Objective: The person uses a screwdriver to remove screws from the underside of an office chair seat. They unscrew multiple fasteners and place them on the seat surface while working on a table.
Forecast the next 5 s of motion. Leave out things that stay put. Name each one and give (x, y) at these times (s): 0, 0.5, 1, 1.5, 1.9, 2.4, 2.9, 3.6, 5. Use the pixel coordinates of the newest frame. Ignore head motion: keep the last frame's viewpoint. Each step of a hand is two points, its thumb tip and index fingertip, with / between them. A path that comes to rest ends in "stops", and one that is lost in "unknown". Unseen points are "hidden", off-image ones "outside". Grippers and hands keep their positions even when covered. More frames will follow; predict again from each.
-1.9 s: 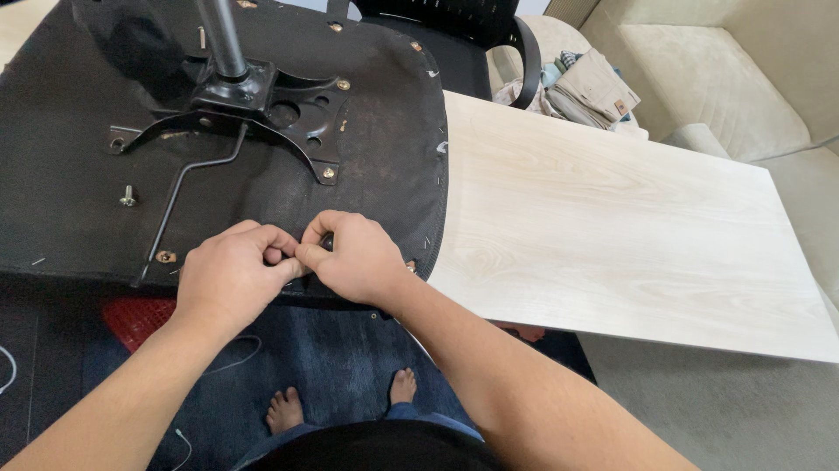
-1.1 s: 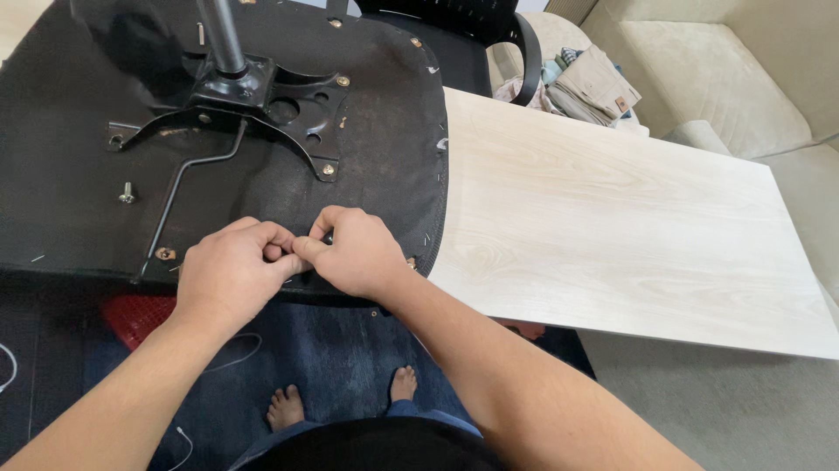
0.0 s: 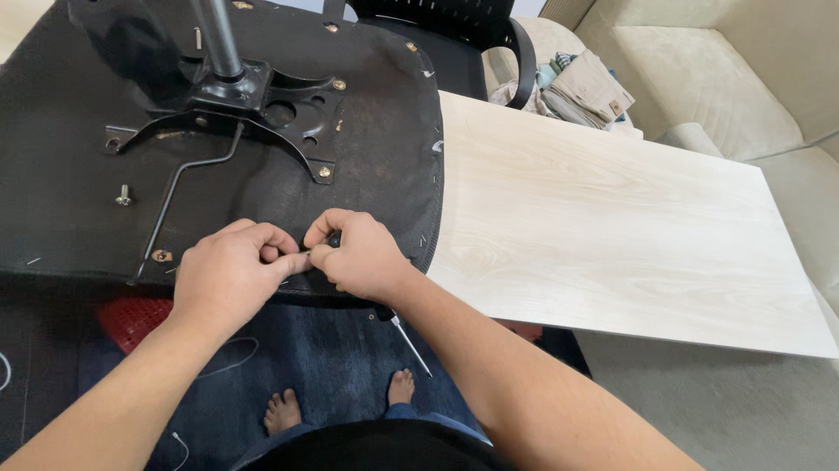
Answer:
black office chair seat: (231, 157) (231, 157) (231, 157) (231, 157) (231, 157) (220, 155) (212, 152) (197, 131) (196, 131)
black-handled screwdriver: (381, 310) (378, 308) (376, 314) (366, 314) (375, 307) (377, 308) (358, 321) (323, 330) (368, 206)
long silver screw: (303, 254) (289, 226) (241, 204) (209, 175) stops
left hand: (305, 263)/(288, 260) (284, 230)/(274, 236) (232, 209)/(211, 207) (286, 249)/(267, 222) (285, 261)/(230, 233) (273, 256)/(208, 225) (254, 255)/(197, 219) (233, 225)/(175, 192) (336, 271)/(335, 268)
right hand: (315, 255)/(316, 252) (305, 244)/(320, 246) (304, 251)/(318, 254) (309, 264)/(319, 247) (342, 236)/(346, 229) (337, 241)/(344, 233) (316, 258)/(322, 250) (289, 256)/(290, 251) (338, 110)/(349, 113)

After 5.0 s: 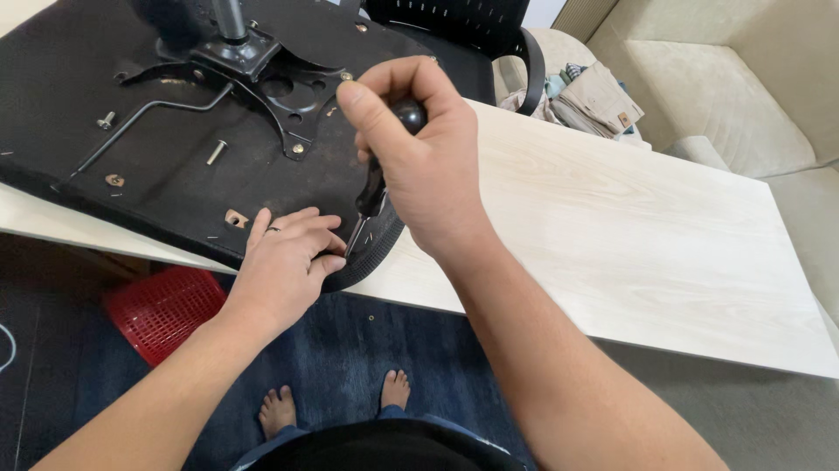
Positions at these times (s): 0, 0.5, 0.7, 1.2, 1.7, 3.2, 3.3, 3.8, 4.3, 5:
black-handled screwdriver: (374, 190) (343, 200) (335, 200) (352, 194) (341, 199) (326, 180) (327, 177) (323, 170) (318, 174) (314, 180)
brass-headed screw: hidden hidden hidden (347, 261) (345, 261) (342, 261) (343, 261) (341, 257) (336, 269) (336, 274)
left hand: (339, 260)/(338, 257) (346, 259)/(336, 255) (345, 265)/(328, 261) (344, 268)/(334, 258) (345, 267)/(333, 259) (349, 267)/(329, 257) (349, 266)/(329, 256) (348, 236)/(339, 224) (348, 211)/(349, 183) (338, 172)/(331, 139)
right hand: (349, 94)/(359, 98) (289, 119)/(306, 122) (274, 133)/(287, 135) (288, 128)/(300, 131) (269, 145)/(284, 140) (293, 123)/(275, 88) (304, 110)/(281, 82) (302, 106)/(283, 68) (299, 95)/(278, 70) (282, 105)/(271, 60)

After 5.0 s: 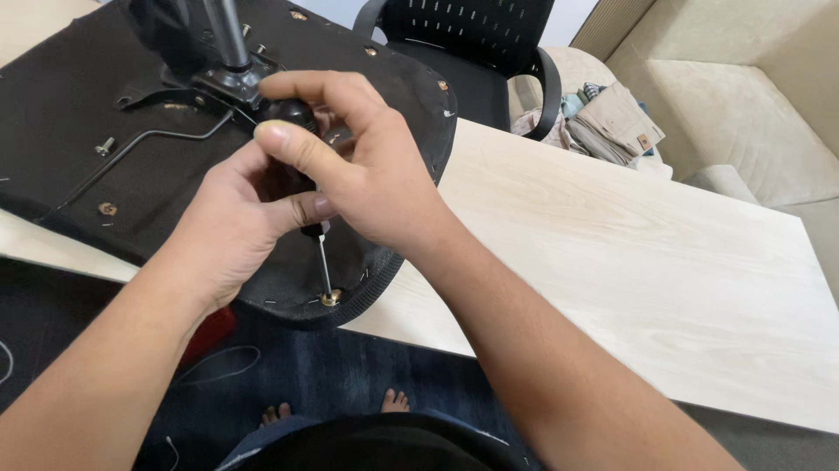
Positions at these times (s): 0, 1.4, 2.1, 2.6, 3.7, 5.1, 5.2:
black-handled screwdriver: (308, 204) (303, 196) (291, 212) (318, 163) (304, 190) (281, 208) (280, 207)
brass-headed screw: (330, 297) (329, 294) (321, 292) (321, 292) (319, 281) (321, 287) (323, 288)
left hand: (334, 195)/(330, 160) (319, 180)/(309, 149) (312, 197)/(295, 155) (314, 252)/(315, 207) (322, 287)/(321, 273) (325, 291)/(321, 282) (324, 290)/(321, 284)
right hand: (273, 132)/(265, 86) (272, 120)/(257, 64) (229, 137)/(223, 93) (300, 85)/(298, 48) (287, 123)/(274, 88) (246, 138)/(217, 114) (235, 146)/(210, 111)

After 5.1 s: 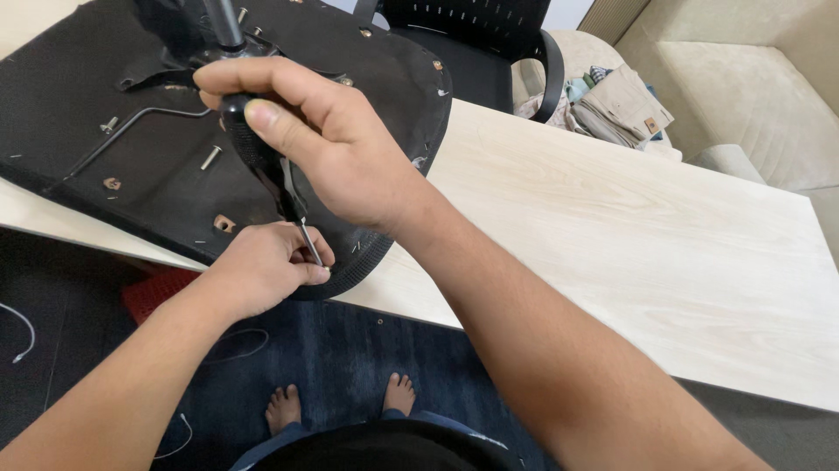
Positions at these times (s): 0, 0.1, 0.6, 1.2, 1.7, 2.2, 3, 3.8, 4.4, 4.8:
black-handled screwdriver: (281, 186) (280, 185) (286, 179) (283, 179) (288, 168) (293, 181) (312, 183) (317, 189) (313, 188) (304, 181)
brass-headed screw: (324, 268) (326, 269) hidden hidden hidden (336, 269) (342, 272) (337, 281) (334, 280) (330, 275)
left hand: (329, 274)/(325, 266) (328, 273)/(325, 267) (333, 274)/(327, 265) (336, 271)/(327, 266) (338, 267)/(325, 262) (299, 208)/(300, 191) (329, 207)/(326, 180) (343, 203)/(335, 174) (346, 207)/(322, 173) (332, 194)/(329, 163)
right hand: (244, 113)/(215, 89) (233, 122)/(208, 87) (230, 101)/(215, 77) (227, 71)/(200, 59) (241, 68)/(221, 56) (249, 67)/(237, 47) (267, 115)/(262, 98) (277, 107)/(270, 62) (281, 130)/(278, 83) (281, 118)/(261, 74)

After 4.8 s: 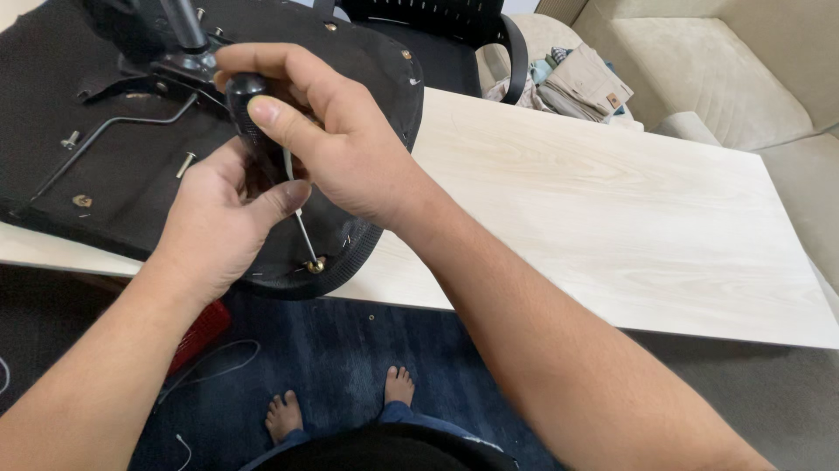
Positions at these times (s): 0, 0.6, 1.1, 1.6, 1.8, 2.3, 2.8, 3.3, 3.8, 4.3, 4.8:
black-handled screwdriver: (279, 173) (301, 176) (291, 174) (296, 178) (294, 172) (293, 165) (292, 173) (293, 175) (296, 178) (303, 176) (365, 139)
left hand: (310, 185)/(303, 154) (325, 194)/(301, 156) (317, 193)/(290, 159) (324, 189)/(300, 169) (326, 175)/(319, 151) (309, 157)/(304, 146) (307, 168)/(304, 140) (311, 164)/(305, 141) (310, 158)/(295, 142) (313, 178)/(294, 140) (318, 271)/(324, 246)
right hand: (250, 106)/(224, 63) (255, 119)/(253, 70) (242, 120)/(250, 72) (255, 95)/(245, 65) (254, 72)/(243, 33) (257, 81)/(249, 27) (250, 98)/(241, 48) (249, 88)/(228, 46) (266, 88)/(253, 55) (270, 89)/(260, 59) (386, 33)/(373, 10)

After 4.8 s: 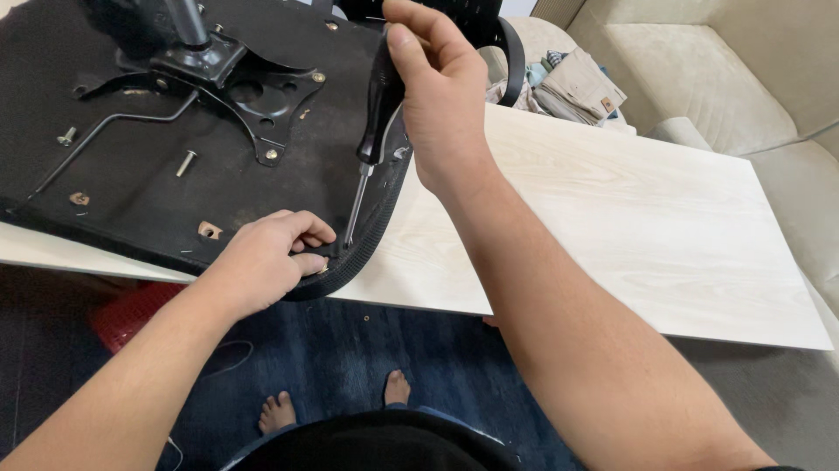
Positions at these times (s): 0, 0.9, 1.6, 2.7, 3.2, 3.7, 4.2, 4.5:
black-handled screwdriver: (374, 135) (391, 276) hidden hidden hidden hidden hidden hidden
left hand: (322, 265)/(328, 241) (336, 268)/(310, 258) (322, 290)/(318, 247) stops
right hand: (397, 29)/(384, 6) (329, 254)/(348, 262) (327, 266)/(322, 244) (333, 265)/(317, 258) (331, 268)/(323, 260) (334, 271)/(324, 274) (330, 267)/(320, 244) (331, 267)/(328, 254)

